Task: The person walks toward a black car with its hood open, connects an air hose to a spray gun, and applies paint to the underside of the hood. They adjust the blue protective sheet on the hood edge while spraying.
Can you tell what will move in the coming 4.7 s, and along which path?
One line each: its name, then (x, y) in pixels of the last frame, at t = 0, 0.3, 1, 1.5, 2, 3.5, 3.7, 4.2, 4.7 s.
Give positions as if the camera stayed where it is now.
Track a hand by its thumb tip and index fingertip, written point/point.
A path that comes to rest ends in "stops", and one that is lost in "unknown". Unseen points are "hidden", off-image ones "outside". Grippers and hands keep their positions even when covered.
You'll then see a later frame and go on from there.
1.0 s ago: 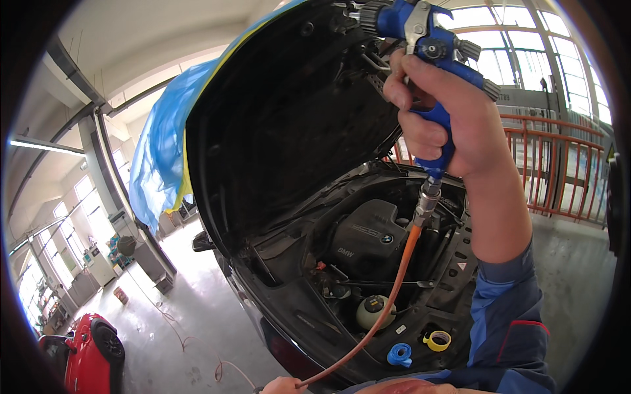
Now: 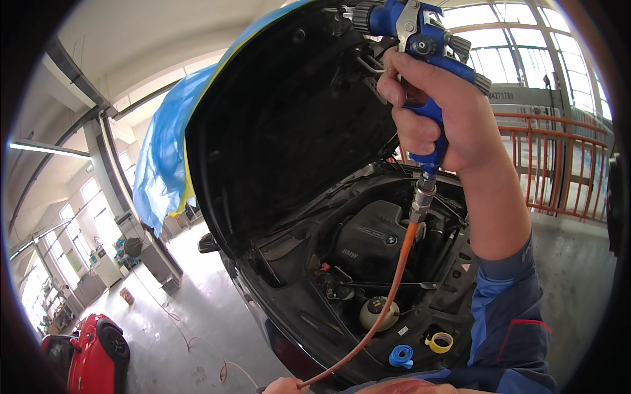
blue paint spray gun: (420, 44) (443, 43) (423, 57) (452, 51) (433, 56) (460, 55) (476, 58) (496, 245) (491, 361)
orange air hose: (380, 320) (380, 317) (376, 314) (375, 313) (372, 316) hidden hidden (398, 373) (291, 392)
right hand: (400, 59)/(394, 81) (424, 55)/(411, 68) (405, 70)/(395, 86) (436, 60)/(423, 70) (415, 70)/(405, 82) (446, 62)/(436, 69) (462, 62)/(448, 66) (484, 264)/(477, 249) (472, 364)/(480, 358)

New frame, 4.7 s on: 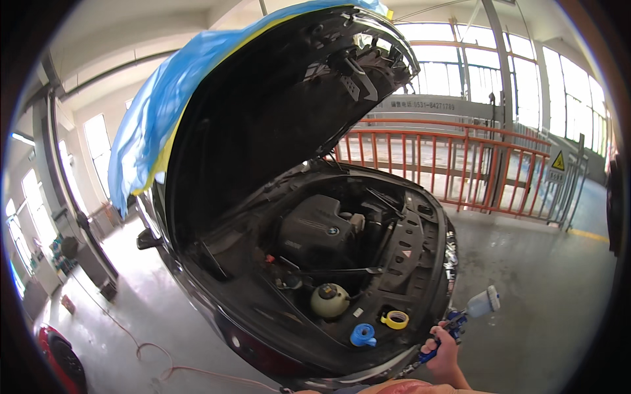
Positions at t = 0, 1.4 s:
blue paint spray gun: (455, 323) outside
orange air hose: (266, 386) outside
left hand: (308, 388)/(305, 389) outside
right hand: (438, 329)/(443, 323) outside

